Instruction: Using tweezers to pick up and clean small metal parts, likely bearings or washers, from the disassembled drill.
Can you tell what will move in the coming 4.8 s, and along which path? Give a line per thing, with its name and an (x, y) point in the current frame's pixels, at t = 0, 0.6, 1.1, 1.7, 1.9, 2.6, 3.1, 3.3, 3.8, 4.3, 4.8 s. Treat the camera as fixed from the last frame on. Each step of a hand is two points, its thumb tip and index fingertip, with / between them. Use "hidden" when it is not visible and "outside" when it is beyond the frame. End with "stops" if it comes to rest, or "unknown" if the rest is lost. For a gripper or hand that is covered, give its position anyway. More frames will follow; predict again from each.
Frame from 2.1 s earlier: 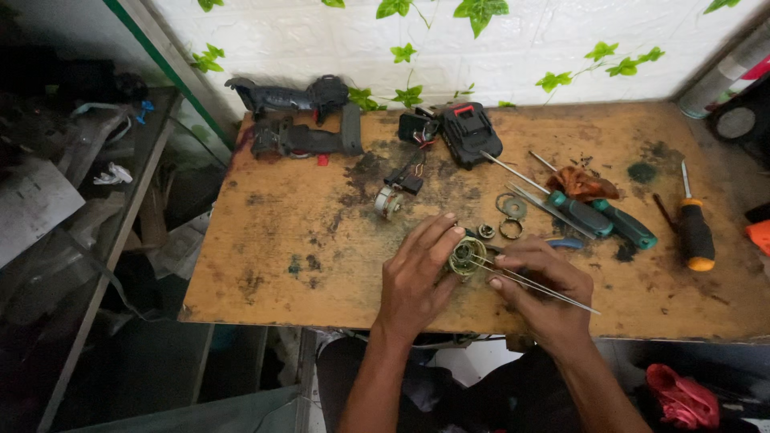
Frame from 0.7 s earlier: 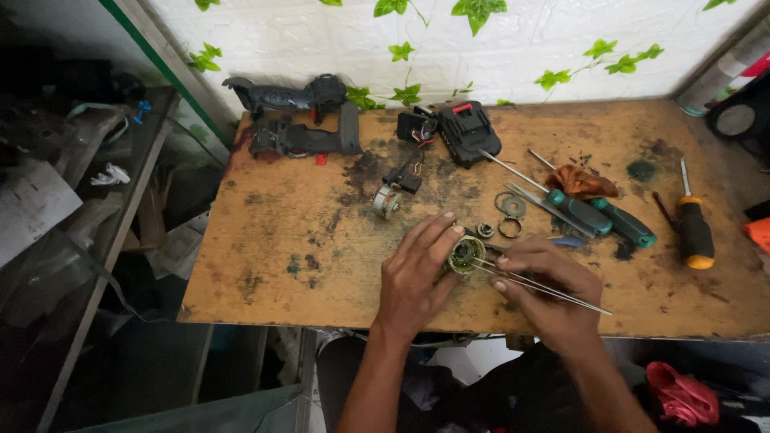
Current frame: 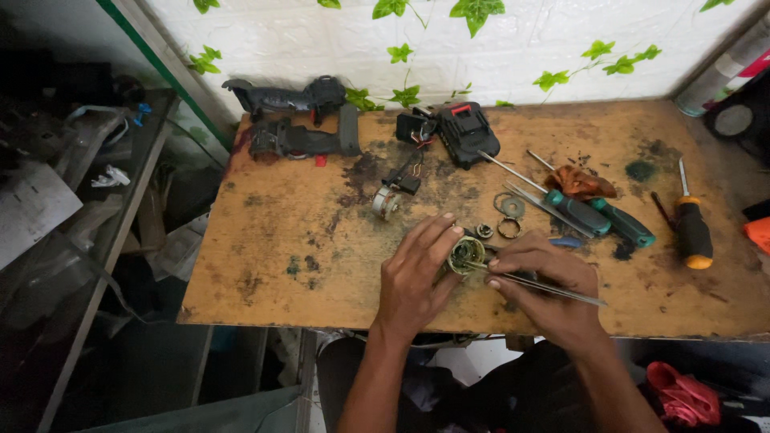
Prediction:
long silver tweezers: (539, 285) (546, 283) (544, 282) (535, 277) (532, 276) (532, 279) (538, 280) (538, 280) (540, 279) (543, 280) (586, 293)
right hand: (485, 277)/(492, 268) (494, 280)/(498, 268) (493, 277)/(492, 263) (489, 271)/(494, 260) (487, 272)/(495, 263) (485, 273)/(494, 261) (490, 271)/(498, 262) (490, 271)/(497, 264) (489, 270)/(497, 264) (497, 269)/(506, 261) (538, 267)/(532, 256)

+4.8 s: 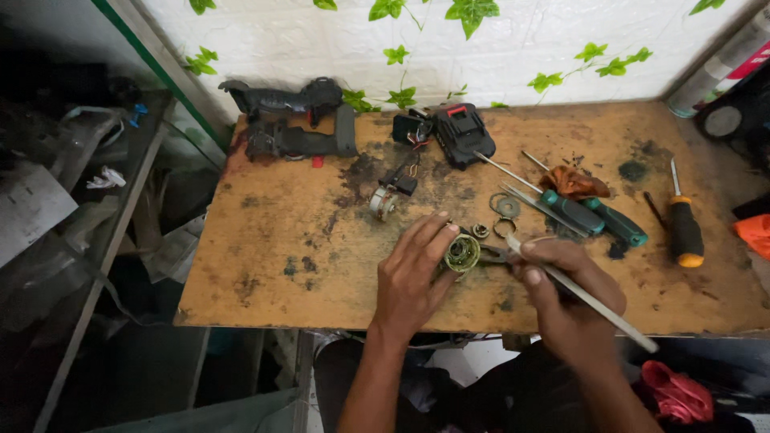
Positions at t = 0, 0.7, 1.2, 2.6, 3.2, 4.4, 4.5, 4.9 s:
round greasy gearbox housing: (462, 253) (459, 252) (458, 250) (440, 234) (442, 235) (456, 241) stops
long silver tweezers: (580, 292) (498, 291) (506, 282) (514, 212) stops
blue-handled needle-nose pliers: (500, 256) (500, 256) (500, 256) (500, 256) (537, 272) (529, 243) (524, 242) (508, 238)
round metal gear with bearing: hidden hidden (463, 252) (455, 269) stops
left hand: (455, 263)/(456, 230) (459, 260)/(458, 229) (452, 258)/(458, 227) (450, 246)/(432, 212) (445, 251)/(432, 218) (451, 253)/(448, 219) (453, 257)/(450, 219) (456, 257)/(450, 220)
right hand: (533, 267)/(527, 255) (463, 259)/(460, 249) (464, 257)/(460, 243) (536, 313)/(534, 238) (567, 306)/(576, 270) (596, 286)/(655, 205) (586, 290)/(651, 206) (562, 291)/(618, 204)

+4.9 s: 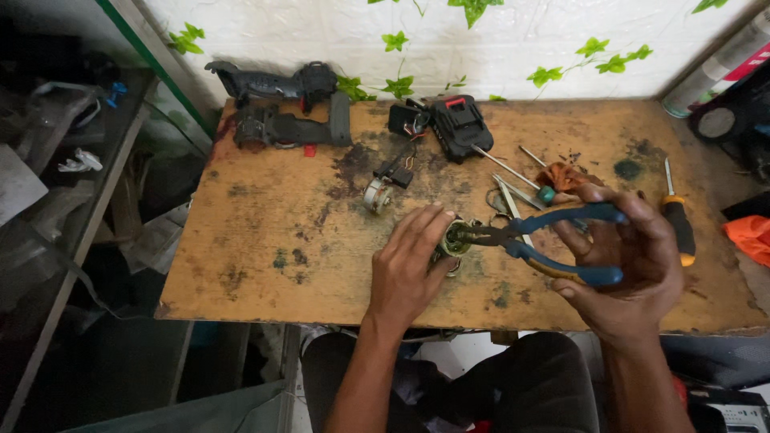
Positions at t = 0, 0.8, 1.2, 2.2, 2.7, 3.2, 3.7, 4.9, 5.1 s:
round greasy gearbox housing: (455, 237) (453, 236) (453, 235) (449, 234) (444, 231) (422, 234) (426, 237) stops
blue-handled needle-nose pliers: (520, 237) (510, 239) (518, 240) (521, 240) (525, 235) (549, 228) stops
left hand: (453, 253)/(450, 215) (456, 254)/(448, 214) (455, 253)/(448, 213) (458, 252)/(442, 213) (457, 248)/(436, 210) (454, 232)/(449, 221) (461, 233)/(464, 226) (459, 238)/(459, 234) (459, 235)/(458, 232)
right hand: (563, 291)/(625, 204) (557, 288)/(617, 224) (565, 294)/(624, 217) (555, 301)/(621, 221) (567, 280)/(633, 216) (583, 248)/(620, 201) (584, 242)/(602, 195) (591, 245)/(606, 202) (591, 246)/(606, 201)

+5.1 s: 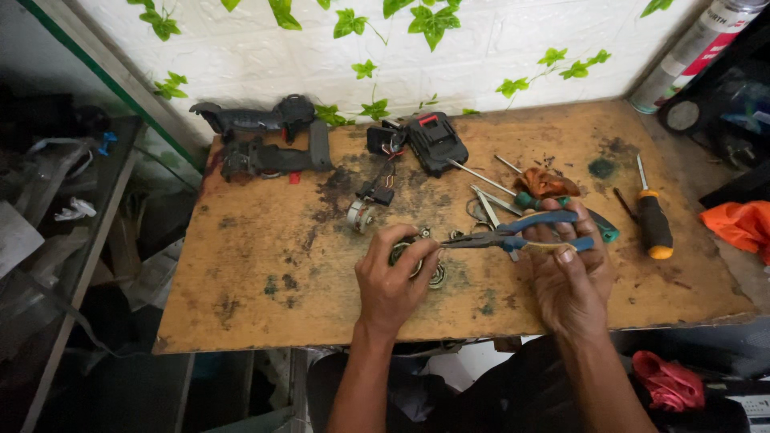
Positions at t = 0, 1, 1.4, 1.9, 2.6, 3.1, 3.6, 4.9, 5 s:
round greasy gearbox housing: (405, 255) (407, 256) (414, 257) (413, 250) (418, 241) (424, 241) (424, 242) (415, 238) (416, 239)
blue-handled needle-nose pliers: (511, 238) (513, 239) (532, 238) (473, 244) (471, 232) (474, 232) (482, 229) (503, 234) (503, 233)
left hand: (437, 249)/(434, 247) (438, 250)/(436, 244) (450, 258)/(417, 230) (448, 257)/(409, 223) (460, 259)/(425, 205) (465, 268)/(419, 242) (460, 268)/(420, 240) (450, 252)/(428, 241) (455, 254)/(423, 241)
right hand: (563, 249)/(575, 204) (565, 246)/(573, 205) (594, 262)/(617, 199) (523, 277)/(562, 207) (520, 265)/(559, 193) (521, 272)/(559, 191) (531, 258)/(565, 184) (558, 273)/(599, 194) (558, 273)/(603, 198)

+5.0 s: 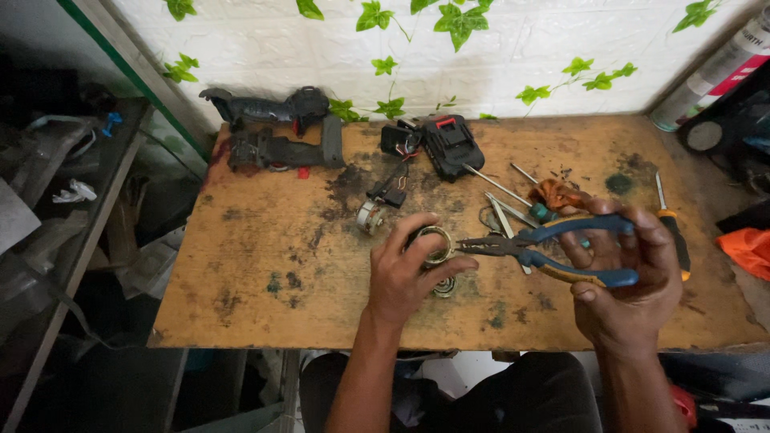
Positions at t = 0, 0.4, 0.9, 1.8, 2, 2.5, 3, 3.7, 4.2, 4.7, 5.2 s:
round greasy gearbox housing: (432, 245) (429, 243) (421, 239) (416, 238) (419, 240) (420, 242) (423, 244) (425, 249) (428, 249) (444, 260) (444, 263)
long silver tweezers: (519, 215) (519, 215) (519, 215) (519, 215) (519, 215) (533, 237) (549, 260) (545, 301) (538, 296) (543, 303) (528, 300)
blue-handled needle-nose pliers: (525, 247) (537, 244) (587, 242) (576, 287) (561, 280) stops
left hand: (471, 264)/(439, 249) (464, 251)/(448, 240) (455, 249)/(450, 244) (445, 250)/(450, 233) (455, 249)/(454, 241) (461, 252)/(454, 246) (464, 251)/(452, 246) (470, 253)/(454, 249) (468, 256)/(456, 249) (481, 273)/(454, 230) (475, 277)/(450, 232)
right hand: (581, 293)/(634, 217) (587, 285)/(642, 221) (623, 283)/(684, 238) (592, 347)/(599, 288) (556, 275)/(560, 264) (516, 224)/(529, 217) (559, 253)/(548, 236) (509, 288)/(518, 274) (505, 284)/(508, 276) (515, 292)/(517, 284) (485, 289)/(484, 278)

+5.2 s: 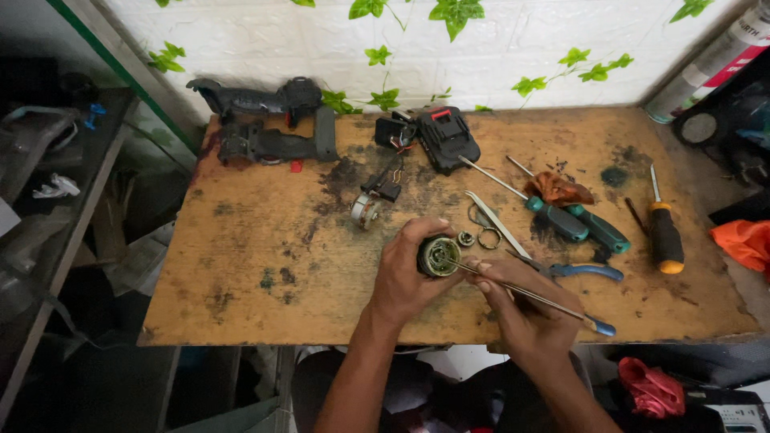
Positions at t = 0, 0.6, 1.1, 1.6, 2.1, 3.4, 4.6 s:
long silver tweezers: (525, 292) (526, 284) (522, 281) (522, 288) (522, 278) (510, 270) (486, 250)
right hand: (480, 282)/(480, 271) (492, 275)/(492, 268) (487, 275)/(485, 265) (476, 278)/(477, 270) (479, 273)/(478, 263) (466, 270)/(465, 256) (453, 258)/(450, 257)

